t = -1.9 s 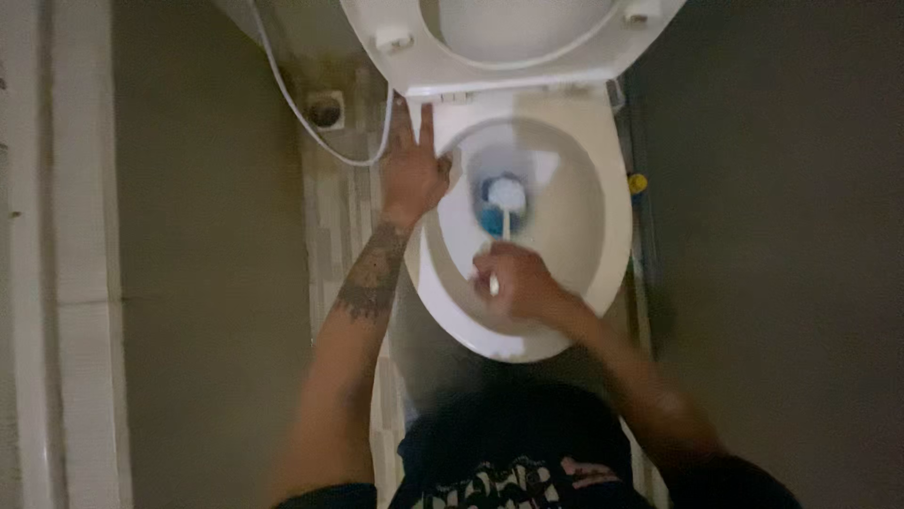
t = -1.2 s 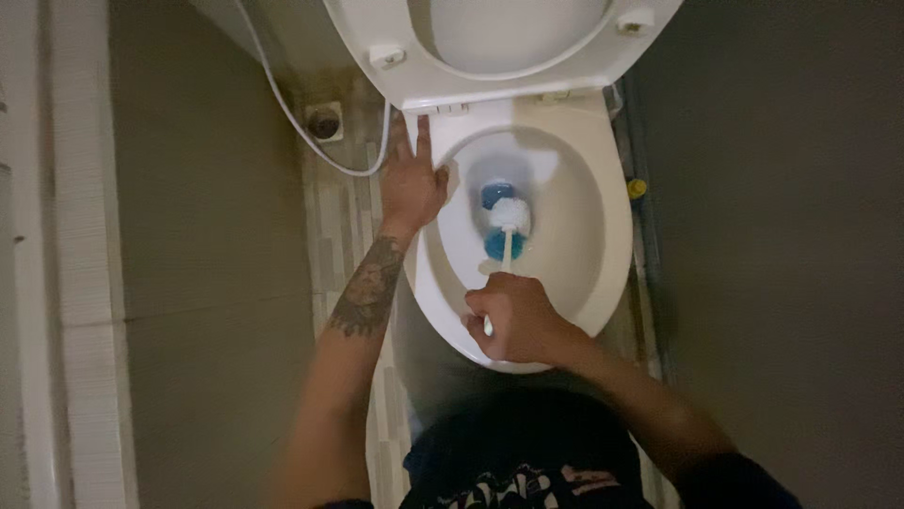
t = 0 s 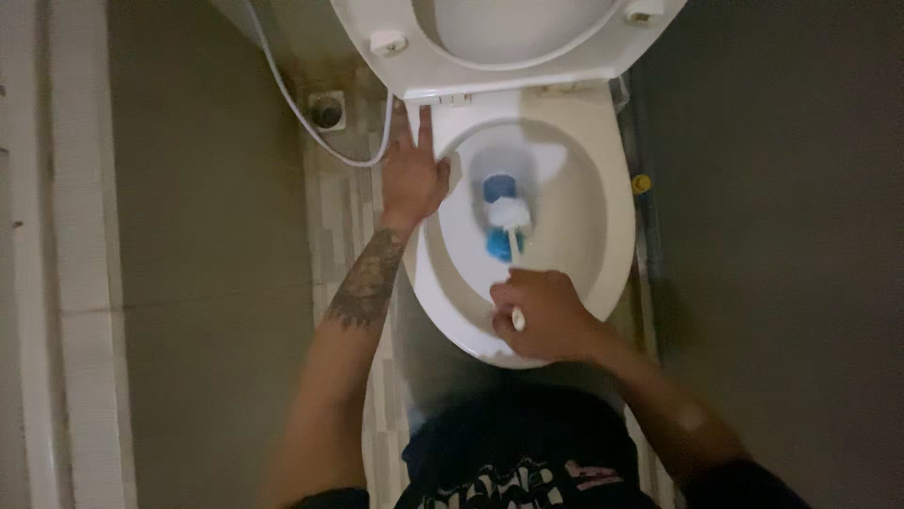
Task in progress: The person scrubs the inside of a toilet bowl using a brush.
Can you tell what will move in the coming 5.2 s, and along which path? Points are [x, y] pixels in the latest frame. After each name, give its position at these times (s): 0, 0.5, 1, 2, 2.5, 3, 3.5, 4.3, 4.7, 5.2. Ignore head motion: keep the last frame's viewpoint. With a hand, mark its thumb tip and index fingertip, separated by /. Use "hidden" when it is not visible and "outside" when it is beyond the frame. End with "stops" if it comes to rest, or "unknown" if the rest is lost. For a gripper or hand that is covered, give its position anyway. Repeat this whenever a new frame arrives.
white toilet brush with blue and white bristles: [513, 247] [509, 241] [503, 221] [508, 231] [504, 233] [503, 217] stops
right hand: [501, 320]/[518, 319] [490, 307]/[506, 302] [478, 282]/[493, 275] [487, 303]/[502, 293] [476, 299]/[493, 290] [471, 277]/[489, 269] [484, 276]/[501, 271] [482, 269]/[501, 270] [481, 267]/[498, 269] [477, 279]/[495, 281]

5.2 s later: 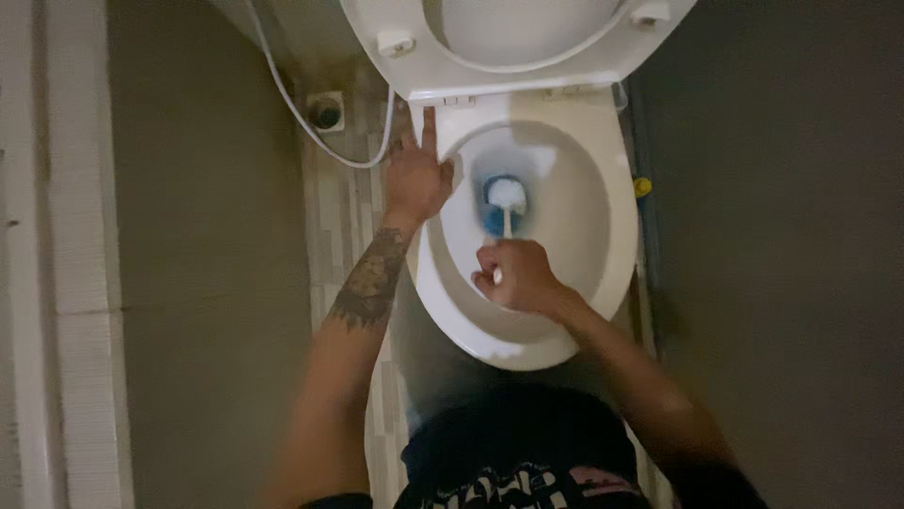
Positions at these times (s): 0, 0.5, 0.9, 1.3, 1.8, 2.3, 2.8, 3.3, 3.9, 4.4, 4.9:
white toilet brush with blue and white bristles: [507, 222] [515, 232] [508, 225] [505, 222] [503, 223] [508, 224] [514, 228] [533, 224] [527, 211] [519, 207] [516, 214]
right hand: [478, 279]/[495, 282] [494, 290]/[515, 292] [483, 283]/[497, 284] [476, 277]/[487, 277] [476, 290]/[481, 282] [481, 284]/[489, 284] [488, 283]/[497, 284] [553, 233]/[560, 251] [543, 213]/[548, 227] [528, 218]/[529, 228] [513, 236]/[518, 241]

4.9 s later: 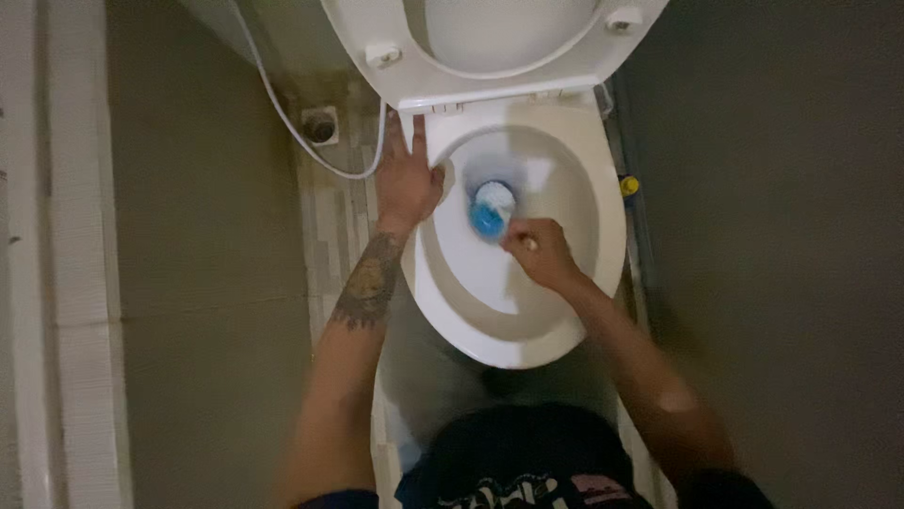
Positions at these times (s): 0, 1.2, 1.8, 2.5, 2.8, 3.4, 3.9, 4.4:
white toilet brush with blue and white bristles: [504, 218] [494, 255] [477, 251] [478, 254] [502, 247] [505, 247] [520, 246] [502, 229]
right hand: [502, 238]/[507, 244] [492, 314]/[496, 317] [445, 313]/[455, 320] [449, 312]/[459, 317] [481, 297]/[493, 304] [480, 314]/[500, 315] [495, 351]/[504, 344] [474, 293]/[489, 294]

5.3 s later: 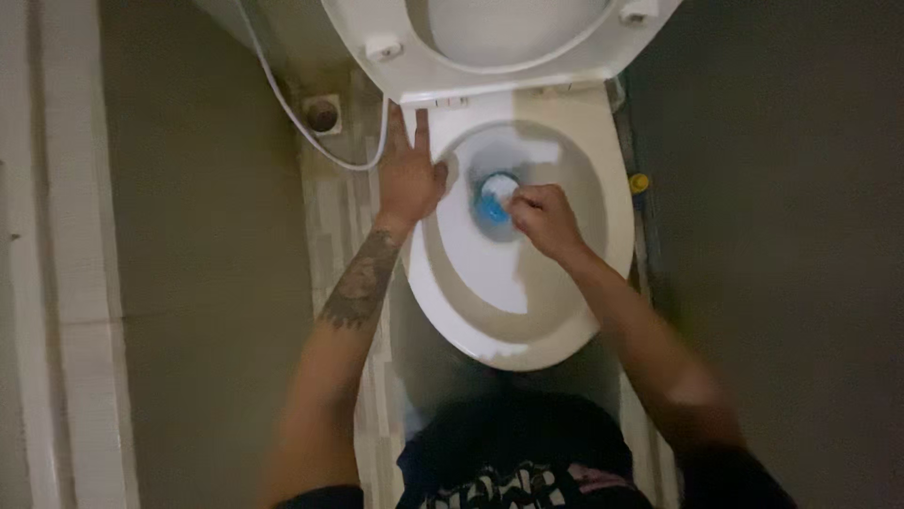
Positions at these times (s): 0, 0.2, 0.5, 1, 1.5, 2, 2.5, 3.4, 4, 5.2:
white toilet brush with blue and white bristles: [507, 201] [508, 203] [557, 259] [561, 250] [572, 258] [559, 286] [528, 266] [513, 216] [527, 241] [512, 180]
left hand: [442, 166]/[414, 106] [444, 169]/[415, 107] [443, 167]/[414, 107] [444, 168]/[415, 110] [446, 163]/[418, 103] [451, 164]/[421, 107] [448, 151]/[418, 105] stops
right hand: [509, 208]/[521, 226] [516, 199]/[517, 217] [629, 273]/[609, 279] [620, 266]/[609, 273] [630, 308]/[627, 280] [621, 355]/[625, 348] [556, 326]/[560, 274] [538, 283]/[544, 240] [570, 277]/[555, 244] [528, 172]/[543, 172]

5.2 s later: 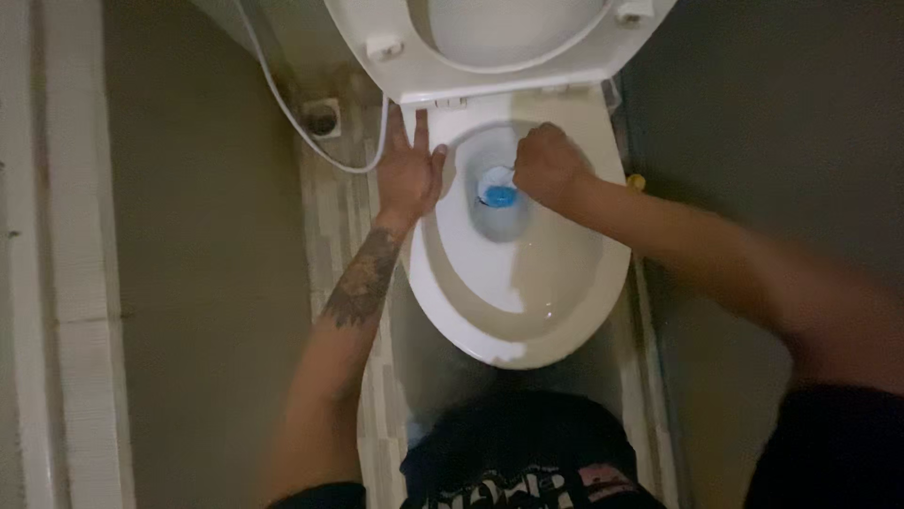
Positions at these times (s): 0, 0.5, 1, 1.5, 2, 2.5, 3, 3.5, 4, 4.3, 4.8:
right hand: [526, 170]/[541, 169] [550, 167]/[555, 162] [552, 163]/[553, 166] [559, 155]/[558, 155] [545, 157]/[550, 156] [548, 155]/[551, 152] [535, 153]/[538, 155] [535, 158]/[535, 154] [536, 159]/[538, 158] [529, 173]/[531, 170] [527, 190]/[533, 196]

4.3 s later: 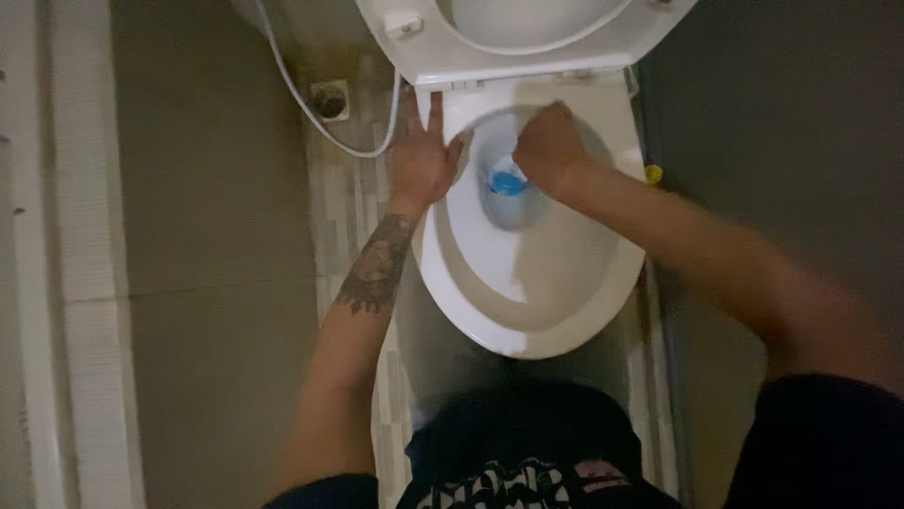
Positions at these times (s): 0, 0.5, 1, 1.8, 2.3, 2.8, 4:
white toilet brush with blue and white bristles: [517, 168] [523, 185] [533, 213] [525, 190] [526, 191] [526, 180] [512, 175]
right hand: [541, 164]/[544, 161] [538, 181]/[544, 187] [569, 260]/[568, 253] [557, 213]/[563, 212] [545, 212]/[553, 214] [545, 188]/[546, 193] [527, 170]/[532, 174]

